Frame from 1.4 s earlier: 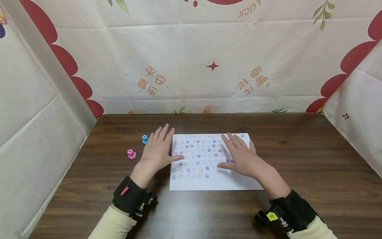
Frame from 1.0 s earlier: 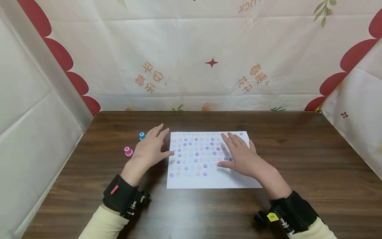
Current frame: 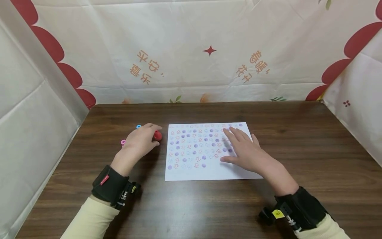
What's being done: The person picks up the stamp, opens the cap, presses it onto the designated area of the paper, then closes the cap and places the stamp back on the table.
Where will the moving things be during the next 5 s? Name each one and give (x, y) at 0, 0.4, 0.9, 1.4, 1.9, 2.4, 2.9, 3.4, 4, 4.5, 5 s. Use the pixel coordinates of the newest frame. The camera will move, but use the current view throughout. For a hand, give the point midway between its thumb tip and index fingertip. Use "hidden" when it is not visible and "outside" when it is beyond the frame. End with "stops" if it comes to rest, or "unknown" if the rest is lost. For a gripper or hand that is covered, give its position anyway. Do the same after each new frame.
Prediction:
red stamp: (158, 135) (157, 135) (157, 136) (158, 136) (160, 137) (169, 137) (181, 140) (195, 145) (200, 146) (200, 146) (184, 138)
red stamp cap: hidden hidden (159, 138) (160, 139) (163, 138) (171, 137) (185, 141) (200, 145) (205, 146) (206, 146) (222, 137)
left hand: (166, 136) (165, 135) (163, 135) (163, 136) (165, 137) (172, 138) (183, 142) (197, 146) (203, 147) (203, 147) (188, 140)

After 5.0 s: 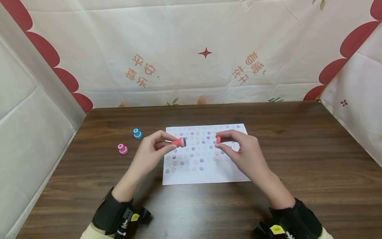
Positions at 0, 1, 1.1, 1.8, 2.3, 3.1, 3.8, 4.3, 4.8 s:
red stamp: (180, 142) (182, 144) (184, 145) (197, 148) (205, 153) (209, 161) (209, 163) stops
red stamp cap: (218, 140) (224, 144) (225, 144) (230, 145) (231, 145) (232, 147) stops
left hand: (184, 144) (184, 144) (186, 145) (201, 147) (210, 152) (216, 162) (217, 164) stops
right hand: (221, 143) (228, 146) (228, 146) (234, 147) (236, 148) (237, 150) stops

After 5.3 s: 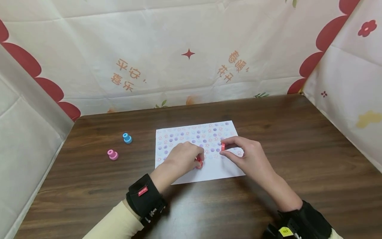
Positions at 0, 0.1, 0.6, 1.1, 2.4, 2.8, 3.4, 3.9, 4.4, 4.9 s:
red stamp: (199, 162) (200, 162) (200, 162) (200, 162) (201, 163) (200, 162) (196, 155) stops
red stamp cap: (223, 147) (224, 146) (222, 148) (222, 149) (221, 149) (220, 149) (217, 150) (211, 151) (203, 153) (201, 155)
left hand: (208, 165) (207, 165) (208, 165) (208, 165) (207, 163) (207, 162) (203, 157) stops
right hand: (228, 150) (228, 150) (227, 151) (227, 151) (226, 150) (225, 151) (221, 151) (215, 153) (207, 155) (206, 157)

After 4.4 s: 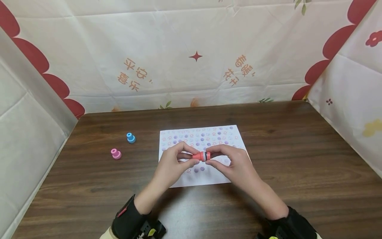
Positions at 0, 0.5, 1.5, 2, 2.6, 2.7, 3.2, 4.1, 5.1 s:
red stamp: (200, 156) (201, 158) (200, 162) (206, 154) (247, 132) (256, 129) (272, 124) (272, 132) (273, 139)
red stamp cap: (208, 156) (206, 157) (206, 161) (213, 155) (251, 135) (259, 132) (270, 127) hidden hidden
left hand: (204, 158) (205, 159) (206, 163) (197, 156) (152, 138) (144, 136) (125, 139) (123, 149) (126, 154)
right hand: (213, 158) (211, 159) (205, 164) (210, 155) (252, 133) (259, 130) (276, 126) (276, 134) (278, 140)

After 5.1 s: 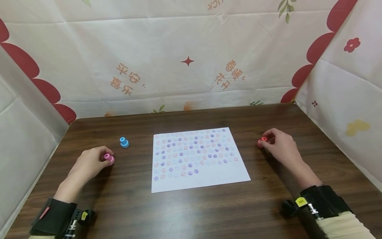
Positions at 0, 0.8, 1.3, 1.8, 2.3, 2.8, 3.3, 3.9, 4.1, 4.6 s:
pink stamp: (109, 159) (109, 152) (119, 145) (135, 142) (152, 140) (163, 141) (168, 144) (171, 146) (171, 147) (173, 148)
left hand: (119, 159) (120, 153) (130, 147) (144, 143) (159, 143) (169, 142) (175, 145) (178, 149) (179, 151) (181, 152)
right hand: (268, 140) (271, 134) (267, 129) (254, 129) (242, 130) (236, 131) (231, 134) (229, 137) (228, 139) (225, 141)

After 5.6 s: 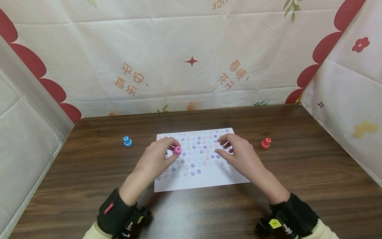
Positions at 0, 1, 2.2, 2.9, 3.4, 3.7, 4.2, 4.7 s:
pink stamp: (177, 151) (179, 152) (183, 154) (186, 156) stops
left hand: (185, 153) (187, 154) (189, 156) (193, 157) stops
right hand: (224, 148) (212, 151) (199, 155) (196, 157) stops

